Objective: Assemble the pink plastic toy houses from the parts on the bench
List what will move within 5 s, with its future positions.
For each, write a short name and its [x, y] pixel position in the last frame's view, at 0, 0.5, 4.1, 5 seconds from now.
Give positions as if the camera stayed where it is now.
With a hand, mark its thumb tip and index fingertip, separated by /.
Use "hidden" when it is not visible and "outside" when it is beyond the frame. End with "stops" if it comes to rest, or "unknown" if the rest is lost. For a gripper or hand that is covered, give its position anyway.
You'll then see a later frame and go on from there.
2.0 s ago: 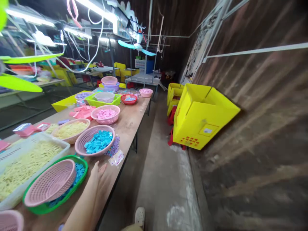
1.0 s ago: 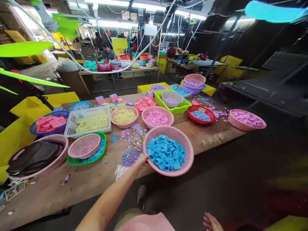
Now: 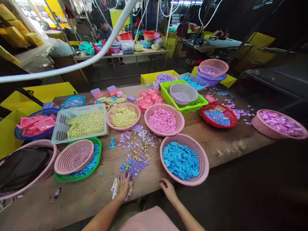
large handful of purple discs: [132, 167] [134, 168] [107, 104] [109, 106]
left hand: [130, 182]/[132, 175] [130, 174]/[133, 169] [109, 103]/[108, 101] [119, 156]/[118, 153]
right hand: [161, 185]/[160, 182] [139, 176]/[135, 164] [146, 166]/[147, 162] [137, 169]/[138, 161]

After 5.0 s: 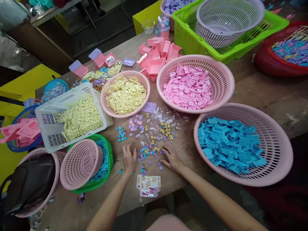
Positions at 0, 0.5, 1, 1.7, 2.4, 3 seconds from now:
small handful of purple discs: [147, 163] [147, 163] [147, 163] [157, 161] [147, 164] [143, 178]
left hand: [134, 149]/[132, 145] [144, 170]/[144, 166] [151, 163]/[150, 156] [162, 165]/[162, 159] [151, 160]/[150, 162] [145, 168]/[144, 173]
right hand: [160, 159]/[159, 149] [161, 155]/[158, 148] [168, 156]/[165, 151] [164, 156]/[165, 148] [157, 161]/[158, 152] [158, 154]/[158, 153]

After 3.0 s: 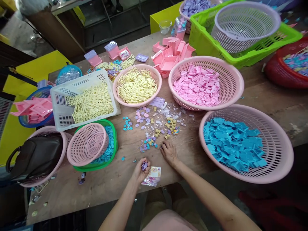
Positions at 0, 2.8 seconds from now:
pink basket of blue parts: [245, 143] [221, 149]
right hand: [161, 148]/[160, 146] [256, 177]/[252, 172]

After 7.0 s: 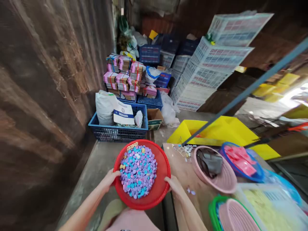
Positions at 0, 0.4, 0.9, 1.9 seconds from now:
red basket of purple and blue parts: [142, 174] [141, 136] [155, 119] [172, 109]
cream plastic lattice frame: [132, 146] [136, 119] [155, 108] [171, 102]
left hand: [122, 175]/[123, 172] [127, 133]/[128, 131] [144, 114]/[146, 114] [164, 104]/[165, 105]
right hand: [164, 180]/[162, 179] [155, 143]/[154, 142] [156, 113]/[156, 112] unknown

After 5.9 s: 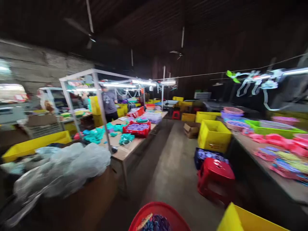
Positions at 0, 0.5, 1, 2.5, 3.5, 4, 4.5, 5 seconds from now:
red basket of purple and blue parts: hidden hidden [199, 154] [266, 147] [260, 145] [258, 142] [265, 144] [270, 149]
cream plastic lattice frame: hidden hidden [198, 145] [259, 143] outside outside stops
handful of small yellow and clear parts: hidden [181, 175] [238, 175] outside hidden hidden hidden hidden

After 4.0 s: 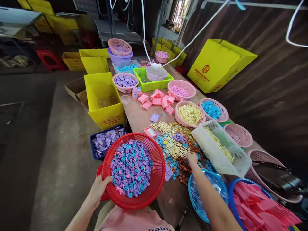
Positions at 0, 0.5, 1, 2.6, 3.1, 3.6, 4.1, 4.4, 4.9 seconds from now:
red basket of purple and blue parts: [134, 171] [142, 173] [147, 184] [126, 205] [140, 177] [146, 170] [144, 153] [142, 128] [162, 115]
left hand: [114, 178]/[112, 178] [122, 180]/[123, 178] [125, 190]/[127, 184] [99, 209]/[99, 205] [119, 185]/[119, 181] [126, 179]/[125, 175] [127, 161]/[124, 158] [131, 131]/[129, 131] [149, 115]/[148, 116]
right hand: [186, 148]/[186, 148] [155, 155]/[152, 153] [145, 166]/[142, 165] [136, 195]/[131, 196] [154, 169]/[149, 165] [158, 165]/[153, 165] [168, 152]/[164, 147] [178, 145]/[177, 143] [175, 134]/[174, 136]

